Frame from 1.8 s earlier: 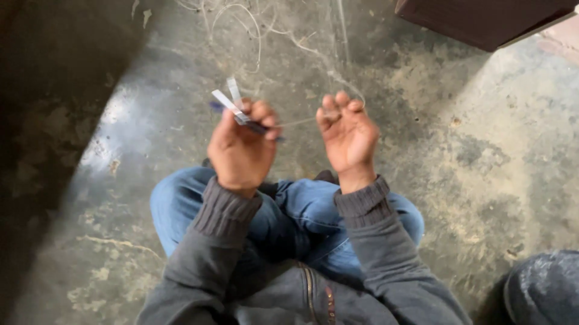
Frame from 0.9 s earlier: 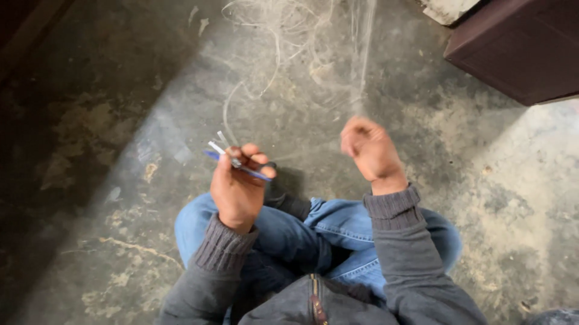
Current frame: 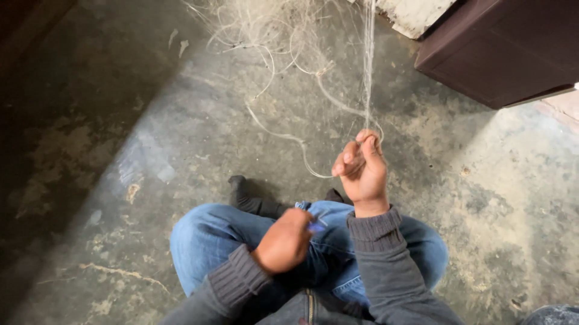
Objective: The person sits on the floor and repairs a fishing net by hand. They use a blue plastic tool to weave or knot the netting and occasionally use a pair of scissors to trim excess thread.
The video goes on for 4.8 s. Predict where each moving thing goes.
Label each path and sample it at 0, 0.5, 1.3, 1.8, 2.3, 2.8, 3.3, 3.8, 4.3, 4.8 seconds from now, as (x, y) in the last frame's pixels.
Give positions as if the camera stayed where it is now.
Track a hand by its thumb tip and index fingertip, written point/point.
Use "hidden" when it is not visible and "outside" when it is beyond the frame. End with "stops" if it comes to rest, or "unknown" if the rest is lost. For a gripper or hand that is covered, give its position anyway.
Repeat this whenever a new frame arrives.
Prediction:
blue plastic netting needle: (316, 226) (307, 201) (221, 149) (253, 158) (276, 181) (293, 178) (299, 179) (289, 183) (316, 222) (272, 131)
translucent fishing net with white cord: (299, 50) (299, 61) (317, 66) (322, 61) (327, 54) (340, 55) (333, 53) (322, 59) (327, 55) (317, 45)
left hand: (306, 229)/(307, 220) (321, 219)/(321, 198) (229, 148)/(236, 162) (262, 163)/(270, 162) (282, 189)/(290, 192) (294, 182)/(301, 187) (300, 182)/(309, 185) (294, 187)/(304, 186) (322, 214)/(336, 227) (281, 123)/(301, 122)
right hand: (370, 141)/(359, 140) (359, 143)/(348, 145) (401, 126)/(394, 125) (412, 141)/(398, 148) (402, 147)/(427, 136) (463, 179)/(395, 105) (448, 164)/(405, 119) (427, 169)/(380, 138) (435, 176)/(391, 136) (394, 177)/(359, 131)

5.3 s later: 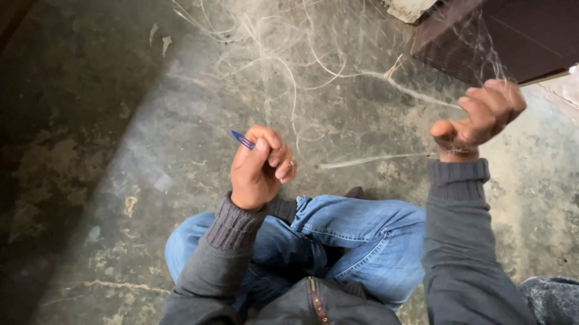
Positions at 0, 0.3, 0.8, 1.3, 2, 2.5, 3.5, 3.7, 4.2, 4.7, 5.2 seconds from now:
blue plastic netting needle: (253, 147) (271, 157) (299, 142) (273, 152) (269, 157) (277, 170) (239, 98) (313, 69) (320, 65) (287, 42) (225, 78)
translucent fishing net with white cord: (330, 50) (338, 46) (340, 51) (325, 41) (321, 28) (313, 25) (320, 24) (325, 19) (333, 20) (355, 23) (323, 23)
left hand: (266, 143)/(275, 147) (284, 154)/(293, 153) (311, 132)/(317, 135) (277, 140)/(284, 143) (279, 151)/(285, 153) (292, 174)/(298, 178) (251, 87)/(264, 76) (338, 67)/(350, 48) (353, 65)/(348, 75) (314, 28)/(327, 3) (249, 66)/(263, 73)
right hand: (436, 130)/(464, 103) (458, 56)/(473, 76) (505, 81)/(405, 68) (430, 82)/(435, 72) (487, 77)/(448, 65) (455, 55)/(456, 56) (459, 114)/(361, 126) (448, 114)/(350, 135) (504, 112)/(413, 105) (506, 114)/(428, 133) (426, 100)/(433, 98)

